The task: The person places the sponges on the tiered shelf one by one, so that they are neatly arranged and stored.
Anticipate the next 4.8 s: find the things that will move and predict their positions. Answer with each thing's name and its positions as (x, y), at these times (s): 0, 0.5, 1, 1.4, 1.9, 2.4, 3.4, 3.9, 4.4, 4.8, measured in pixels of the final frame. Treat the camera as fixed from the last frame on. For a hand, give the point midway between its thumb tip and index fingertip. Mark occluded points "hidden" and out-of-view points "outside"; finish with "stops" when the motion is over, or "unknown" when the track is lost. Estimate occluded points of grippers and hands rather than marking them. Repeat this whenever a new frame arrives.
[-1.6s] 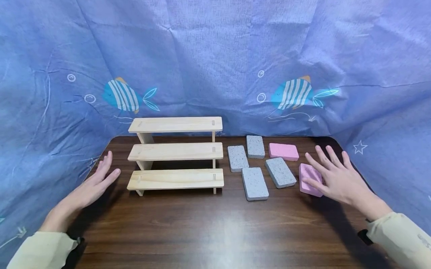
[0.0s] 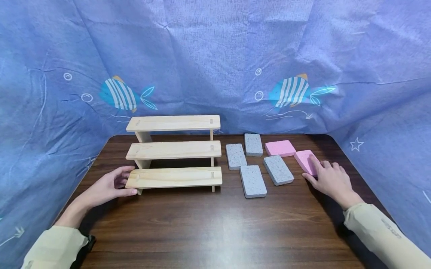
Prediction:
pink sponge: (308, 163) (310, 161) (311, 158) (311, 155) (304, 149) (293, 151) (258, 146) (242, 145) (229, 144) (220, 142)
right hand: (309, 166) (318, 170) (322, 166) (324, 161) (317, 153) (305, 153) (271, 147) (256, 145) (241, 144) (233, 142)

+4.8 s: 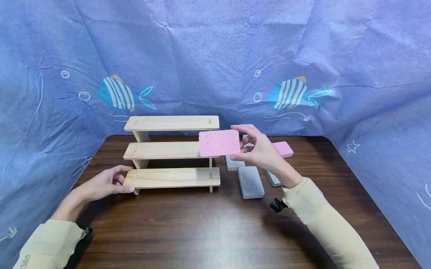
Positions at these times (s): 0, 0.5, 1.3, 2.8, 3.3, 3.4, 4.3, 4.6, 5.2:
pink sponge: (220, 143) (210, 140) (178, 125) (156, 118) (155, 118) stops
right hand: (232, 142) (221, 140) (189, 123) (164, 115) stops

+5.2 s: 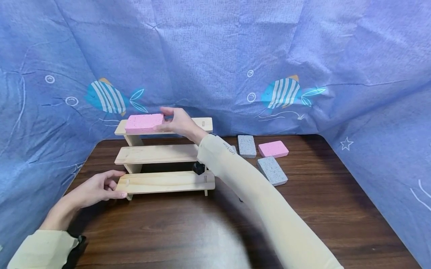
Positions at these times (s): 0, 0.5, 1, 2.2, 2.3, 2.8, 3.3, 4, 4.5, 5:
right hand: (154, 118) (154, 118) (161, 116) (270, 147) (275, 150) (279, 165) (281, 172) (276, 176) (276, 176) (279, 175)

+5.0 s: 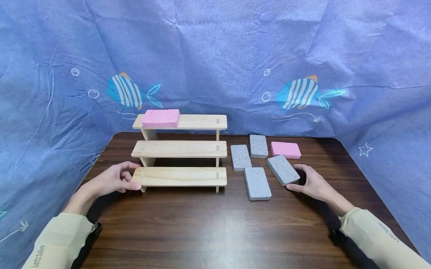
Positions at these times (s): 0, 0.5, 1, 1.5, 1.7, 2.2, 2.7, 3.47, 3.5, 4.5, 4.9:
gray speckled sponge: (284, 170) (283, 168) (284, 166) (283, 165) (282, 165) (281, 164) (280, 163) (281, 162) (280, 162) (277, 147) (270, 140)
right hand: (292, 177) (291, 177) (292, 174) (294, 171) (294, 170) (294, 168) (293, 166) (292, 164) (292, 163) (293, 148) (285, 141)

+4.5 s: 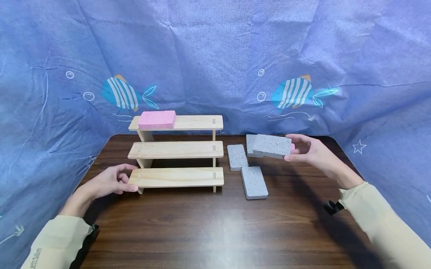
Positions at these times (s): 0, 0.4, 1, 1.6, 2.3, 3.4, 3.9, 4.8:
gray speckled sponge: (272, 146) (265, 139) (258, 136) (250, 133) (240, 127) (202, 114) (198, 117) (196, 117)
right hand: (288, 147) (280, 139) (274, 137) (266, 132) (256, 127) (215, 109) (209, 113) (208, 115)

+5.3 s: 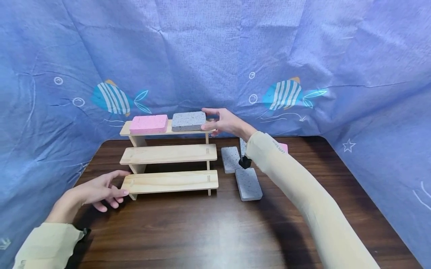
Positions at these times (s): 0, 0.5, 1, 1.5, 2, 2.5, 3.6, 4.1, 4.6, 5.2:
right hand: (201, 118) (201, 118) (200, 118) (200, 118) (203, 116) (203, 115) (231, 133) (252, 162) (258, 177) (256, 188)

